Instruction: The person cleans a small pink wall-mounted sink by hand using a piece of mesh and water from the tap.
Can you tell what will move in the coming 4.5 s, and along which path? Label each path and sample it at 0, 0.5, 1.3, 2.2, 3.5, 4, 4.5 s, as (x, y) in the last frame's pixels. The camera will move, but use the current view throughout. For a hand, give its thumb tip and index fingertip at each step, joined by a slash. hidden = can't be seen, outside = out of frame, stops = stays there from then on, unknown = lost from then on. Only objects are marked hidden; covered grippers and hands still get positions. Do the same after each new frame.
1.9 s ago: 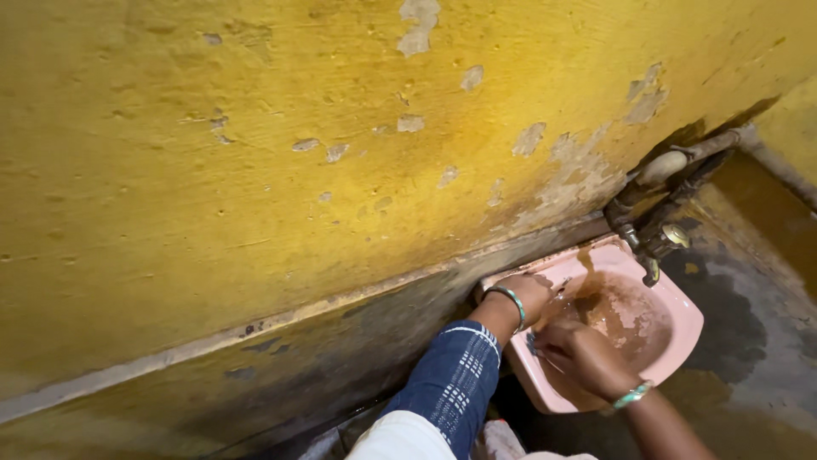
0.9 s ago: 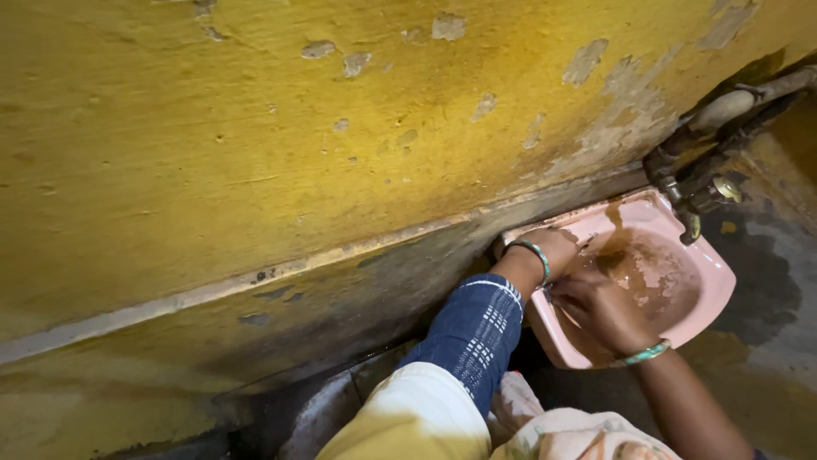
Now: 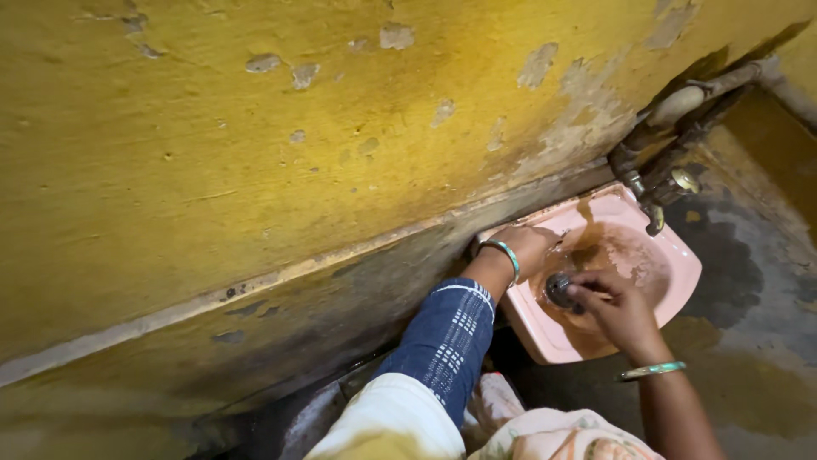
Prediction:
dark mesh scrubber: (567, 295) (534, 302) (528, 298) (527, 303) (541, 309) (547, 316) (537, 304)
right hand: (573, 292)/(572, 281) (544, 316)/(539, 308) (536, 308)/(533, 297) (534, 310)/(531, 303) (553, 327)/(545, 314) (559, 328)/(546, 312) (552, 322)/(544, 309)

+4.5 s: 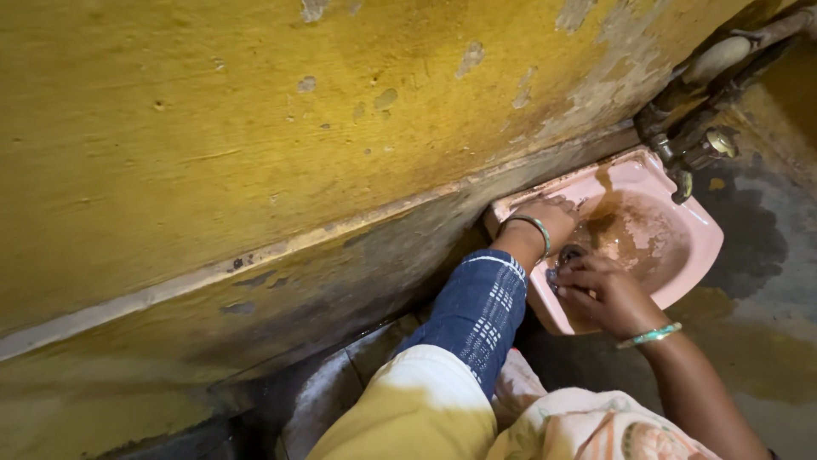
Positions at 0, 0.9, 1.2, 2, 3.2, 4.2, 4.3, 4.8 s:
dark mesh scrubber: (553, 277) (571, 265) (547, 259) (548, 269) hidden (627, 245) stops
metal tap handle: (719, 143) (719, 143) (719, 143) (719, 143) (706, 163) (696, 165) stops
left hand: (562, 226)/(569, 215) (584, 212)/(575, 215) (584, 209)/(575, 214) (596, 212)/(571, 228) (647, 204)/(635, 200) (639, 214)/(646, 228) stops
right hand: (568, 295)/(560, 282) (575, 263)/(569, 254) (551, 258)/(551, 244) (557, 280)/(551, 268) (687, 141)/(698, 144) (685, 168)/(689, 153) stops

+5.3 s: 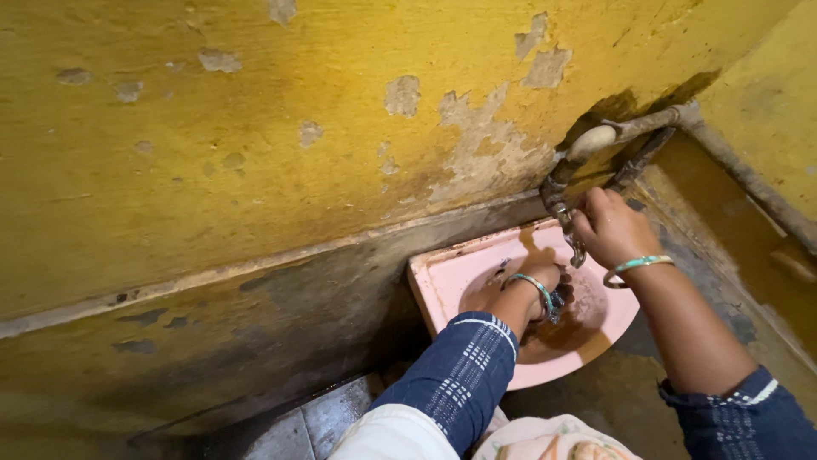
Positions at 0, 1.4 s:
metal tap handle: (594, 221) (611, 215)
left hand: (560, 269)/(570, 273) (535, 271)/(548, 274)
right hand: (576, 216)/(585, 208) (577, 270)/(572, 264)

